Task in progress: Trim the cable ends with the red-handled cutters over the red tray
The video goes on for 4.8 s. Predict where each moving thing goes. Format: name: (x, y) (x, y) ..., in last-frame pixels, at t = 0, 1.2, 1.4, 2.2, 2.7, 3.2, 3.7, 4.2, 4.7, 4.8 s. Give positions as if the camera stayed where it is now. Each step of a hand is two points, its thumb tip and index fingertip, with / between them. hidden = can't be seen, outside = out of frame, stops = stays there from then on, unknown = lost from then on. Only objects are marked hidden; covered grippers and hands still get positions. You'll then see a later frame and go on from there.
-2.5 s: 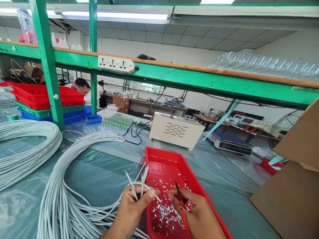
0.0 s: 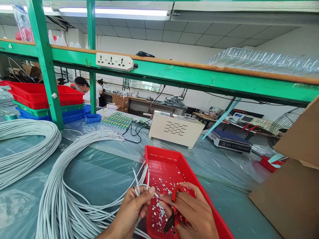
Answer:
red-handled cutters: (174, 214) (179, 200) (180, 199) (174, 200) (173, 200) (181, 207) (179, 199) (174, 200) stops
bunch of white cables: (142, 191) (150, 202) (150, 201) (144, 195) (144, 195) (144, 196) (149, 206) (147, 202) (141, 197) (141, 197)
left hand: (155, 187)/(151, 204) (169, 210)/(173, 195) (167, 203)/(171, 188) (160, 195)/(157, 186) (159, 196)/(155, 186) (159, 196)/(156, 193) (166, 211)/(164, 214) (165, 207)/(162, 208) (159, 198)/(153, 200) (159, 198)/(152, 200)
right hand: (172, 204)/(162, 197) (167, 196)/(172, 209) (168, 191)/(167, 205) (172, 194)/(178, 200) (169, 196)/(178, 204) (172, 198)/(177, 206) (167, 198)/(171, 209) (167, 194)/(168, 210) (170, 195)/(179, 202) (171, 198)/(178, 203)

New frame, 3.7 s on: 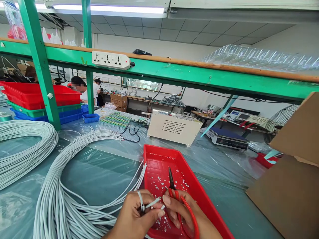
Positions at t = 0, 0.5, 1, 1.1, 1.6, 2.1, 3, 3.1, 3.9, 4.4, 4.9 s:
red-handled cutters: (175, 198) (171, 199) (172, 200) (171, 201) (170, 201) (170, 203) (201, 192) (199, 193) (180, 203) (177, 200) (174, 203)
bunch of white cables: (147, 206) (144, 202) (138, 197) (138, 197) (138, 198) (138, 198) (138, 178) (141, 180) (149, 196) (143, 192) (145, 195)
left hand: (163, 210)/(161, 213) (162, 206)/(159, 207) (156, 197)/(150, 199) (156, 197)/(149, 200) (157, 198)/(152, 203) (158, 198)/(152, 203) (145, 174)/(140, 162) (150, 181)/(149, 173) (159, 193)/(161, 184) (156, 191)/(161, 199) (159, 197)/(161, 208)
right hand: (164, 197)/(168, 208) (164, 194)/(165, 209) (167, 194)/(176, 201) (167, 197)/(175, 202) (167, 195)/(175, 203) (168, 196)/(176, 206) (193, 185)/(207, 204) (188, 185)/(202, 203) (166, 195)/(163, 195) (166, 200)/(186, 209) (165, 200)/(182, 211)

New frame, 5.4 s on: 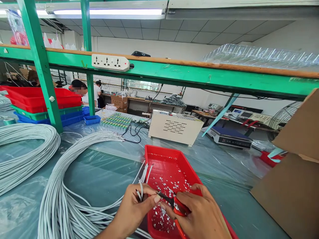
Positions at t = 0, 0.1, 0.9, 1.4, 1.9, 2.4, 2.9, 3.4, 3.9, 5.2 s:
red-handled cutters: (175, 205) (175, 206) (172, 205) (170, 205) (176, 206) (177, 208) (181, 203) (178, 202) (172, 205) (170, 212)
bunch of white cables: (142, 195) (141, 196) (142, 203) (136, 194) (140, 198) (141, 203) (143, 199) (140, 195) (138, 195) (143, 213)
left hand: (159, 196)/(158, 200) (159, 197)/(158, 203) (152, 197)/(152, 203) (155, 196)/(148, 197) (157, 197)/(154, 207) (158, 198)/(157, 208) (161, 202)/(163, 205) (158, 194)/(158, 198) (157, 195)/(157, 196) (149, 205)/(156, 204)

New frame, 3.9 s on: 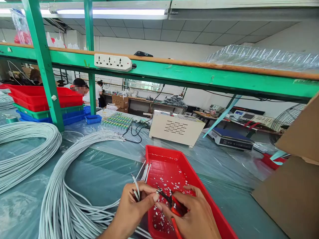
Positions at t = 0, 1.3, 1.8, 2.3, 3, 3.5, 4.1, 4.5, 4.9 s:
red-handled cutters: (173, 206) (171, 213) (172, 210) (183, 206) (178, 201) (183, 207) (186, 204) (187, 213) (180, 218)
bunch of white cables: (140, 195) (145, 213) (143, 210) (140, 196) (147, 216) (145, 199) (149, 203) (146, 198) (144, 199)
left hand: (159, 195)/(159, 196) (151, 205)/(158, 204) (154, 201)/(158, 204) (158, 193)/(157, 200) (156, 207)/(163, 206) (163, 199)/(166, 206) (161, 201)/(168, 207) (160, 196)/(162, 197) (163, 200)/(163, 204)
right hand: (163, 203)/(180, 214) (160, 204)/(177, 224) (162, 205)/(178, 220) (164, 198)/(164, 203) (164, 201)/(164, 204) (166, 203)/(167, 203) (167, 201)/(170, 207) (170, 201)/(166, 193) (179, 205)/(167, 193)

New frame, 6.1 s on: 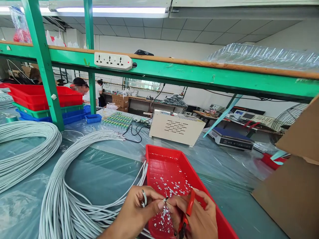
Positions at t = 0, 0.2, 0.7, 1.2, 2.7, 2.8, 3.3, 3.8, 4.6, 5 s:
red-handled cutters: (185, 216) (184, 213) (185, 214) hidden (184, 185) (184, 185) (182, 195) (177, 197) (168, 200) (168, 202)
bunch of white cables: (145, 200) (142, 202) (144, 203) (140, 196) (145, 200) (145, 200) (148, 206) (147, 208) (136, 197) (137, 205)
left hand: (165, 201)/(167, 205) (162, 201)/(163, 203) (163, 200)/(164, 207) (162, 193)/(162, 199) (165, 198)/(162, 199) (164, 198)/(162, 199) (167, 204)/(165, 207) (165, 209)/(166, 213) (156, 192)/(153, 197) (152, 197)/(154, 200)

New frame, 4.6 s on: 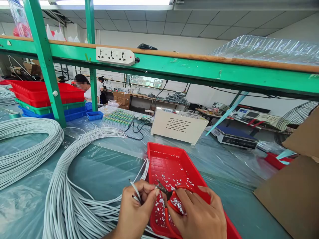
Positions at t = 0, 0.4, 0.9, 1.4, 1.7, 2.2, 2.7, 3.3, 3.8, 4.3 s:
red-handled cutters: (171, 198) (171, 200) (170, 202) (187, 197) (184, 191) (179, 189) (174, 197) (173, 199) (186, 199) (189, 197)
bunch of white cables: (139, 195) (140, 203) (139, 204) (145, 196) (151, 201) (147, 196) (141, 194) (141, 195) (142, 194) (148, 198)
left hand: (159, 190)/(156, 194) (155, 195)/(158, 197) (155, 196)/(159, 195) (163, 192)/(163, 196) (167, 198)/(169, 207) (166, 194)/(165, 200) (160, 188)/(158, 194) (160, 191)/(161, 197) (160, 189)/(159, 191) (165, 198)/(168, 197)
right hand: (173, 197)/(176, 197) (172, 199)/(175, 200) (172, 200)/(174, 202) (172, 196)/(175, 198) (169, 192)/(173, 200) (172, 189)/(173, 197) (175, 194)/(178, 195) (172, 196)/(179, 199) (175, 196)/(189, 210) (172, 201)/(171, 197)

